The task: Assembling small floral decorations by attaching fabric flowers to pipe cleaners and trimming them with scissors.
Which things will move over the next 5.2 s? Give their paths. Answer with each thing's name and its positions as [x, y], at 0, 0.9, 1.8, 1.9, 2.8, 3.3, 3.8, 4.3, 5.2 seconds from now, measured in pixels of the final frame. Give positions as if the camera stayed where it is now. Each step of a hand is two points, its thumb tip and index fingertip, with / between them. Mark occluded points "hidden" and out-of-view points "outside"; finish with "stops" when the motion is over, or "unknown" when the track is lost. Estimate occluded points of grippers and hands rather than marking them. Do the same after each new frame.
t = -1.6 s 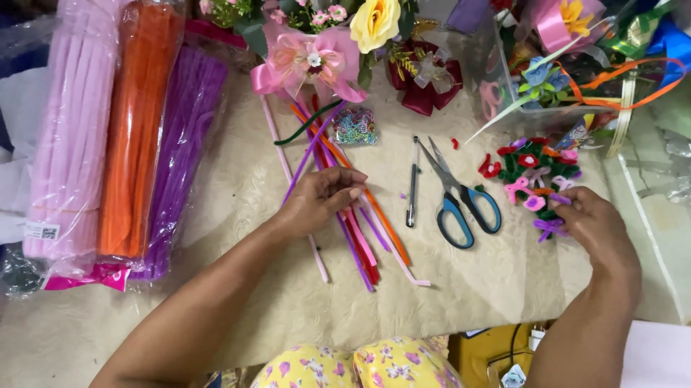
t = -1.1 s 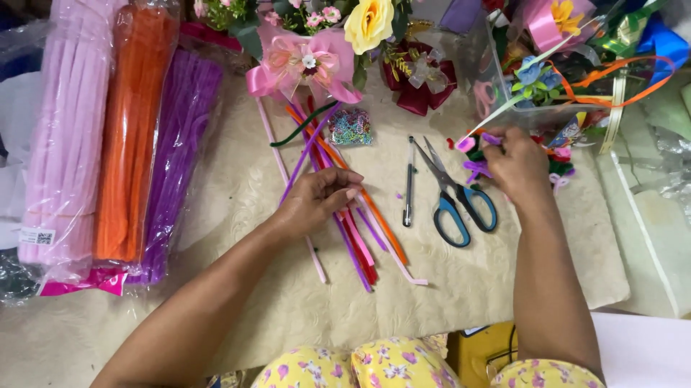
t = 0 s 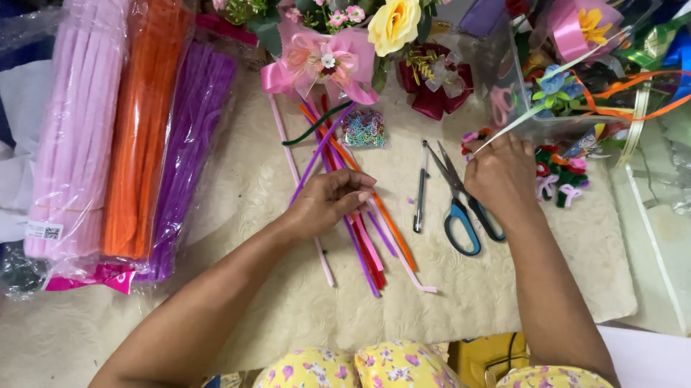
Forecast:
black and clear pen: [420, 199] [420, 199] [418, 190] [414, 184] [408, 207] stops
right hand: [478, 161]/[472, 149] [476, 159]/[477, 156] [415, 206]/[427, 204] [421, 204]/[429, 205] [451, 210]/[449, 192] [431, 210]/[425, 196] [421, 221]/[419, 218] [452, 221]/[449, 215] [500, 202]/[514, 197]

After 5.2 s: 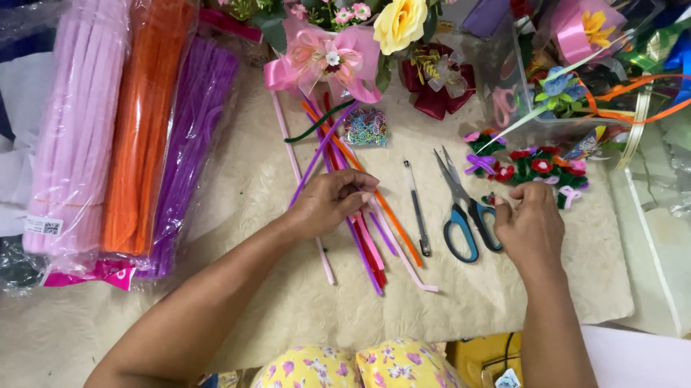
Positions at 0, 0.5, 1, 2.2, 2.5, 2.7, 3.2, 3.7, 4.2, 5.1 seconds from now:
blue and black scissors: [462, 204] [448, 201] [428, 197] [439, 213] stops
long purple pipe cleaner: [310, 164] [310, 164] [310, 164] [320, 217] [331, 217] [333, 217] [328, 214] [309, 196] [298, 198] [320, 212]
short dark green pipe cleaner: [317, 123] [317, 123] [317, 123] [362, 148] [349, 164] [356, 172] [380, 165] [370, 167] [370, 168] [357, 170]
orange pipe cleaner: [371, 188] [371, 188] [371, 188] [371, 188] [371, 188] [371, 188] [371, 188] [371, 188] [372, 176] [361, 176]
left hand: [364, 196]/[374, 183] [365, 196]/[374, 183] [365, 195]/[373, 181] [334, 182]/[345, 178] [343, 182]/[347, 179] [346, 190]/[350, 184] [329, 178]/[338, 180] [305, 173]/[275, 128] [304, 188]/[296, 168] [359, 228]/[355, 217]
right hand: [501, 203]/[515, 197] [458, 243]/[462, 208] [448, 229]/[454, 197] [363, 192]/[357, 175] [361, 186]/[357, 178] [371, 172]/[366, 165] [382, 145]/[373, 160] [368, 176]/[367, 166] [369, 175]/[374, 170] [357, 171]/[361, 165]

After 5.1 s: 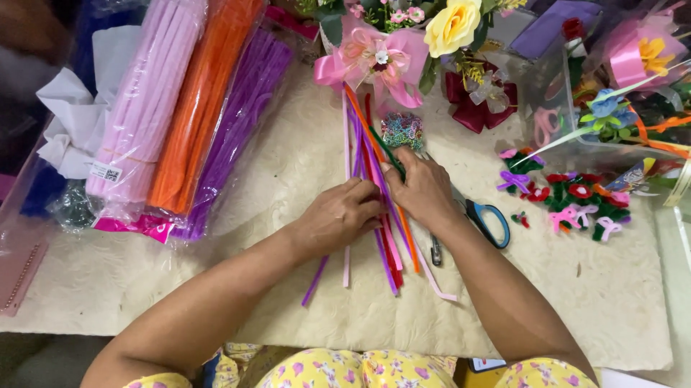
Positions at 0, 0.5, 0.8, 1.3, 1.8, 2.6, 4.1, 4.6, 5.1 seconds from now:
short dark green pipe cleaner: [391, 155] [380, 169] stops
small clump of pipe-cleaner scraps: [520, 219] [520, 219] [520, 219] [516, 216] [513, 213] [566, 273] stops
left hand: [381, 225]/[378, 213] [380, 190]/[381, 188] [369, 181]/[373, 178] [367, 181]/[382, 172] [354, 176]/[372, 165] [352, 163]/[363, 153] [332, 254]/[327, 243] [316, 247]/[310, 245] [349, 231]/[345, 234]
right hand: [387, 169]/[391, 164] [396, 159]/[394, 145] [377, 184]/[356, 184] [488, 195]/[479, 196] [521, 225]/[519, 203] [593, 283]/[593, 278] [334, 223]/[337, 219] [344, 209]/[351, 211] [360, 220]/[360, 228]

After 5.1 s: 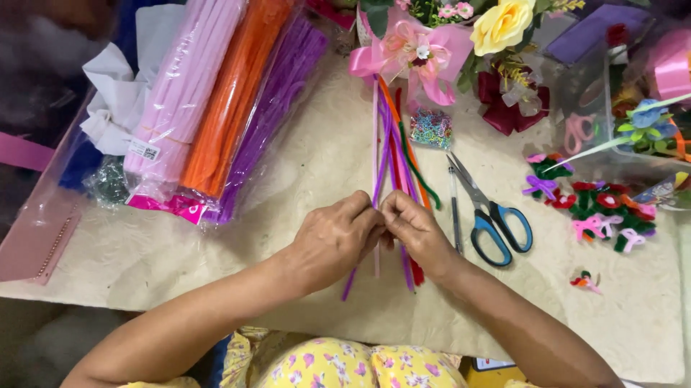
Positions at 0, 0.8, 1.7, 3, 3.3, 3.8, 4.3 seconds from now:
long purple pipe cleaner: [378, 193] [378, 193] [365, 201] [349, 172] [353, 168] [364, 173] [386, 182]
short dark green pipe cleaner: [415, 168] [415, 168] [404, 143] [428, 154] stops
left hand: [375, 225]/[370, 227] [379, 203]/[380, 165] [362, 194]/[377, 161] [344, 174]/[363, 145] [344, 174]/[366, 148] [353, 180]/[372, 150] [377, 207]/[397, 177]
right hand: [384, 214]/[383, 221] [615, 273]/[638, 255] [412, 184]/[401, 158] [432, 172]/[428, 152] [421, 172]/[414, 157] [411, 187]/[402, 177] [487, 145]/[478, 142]

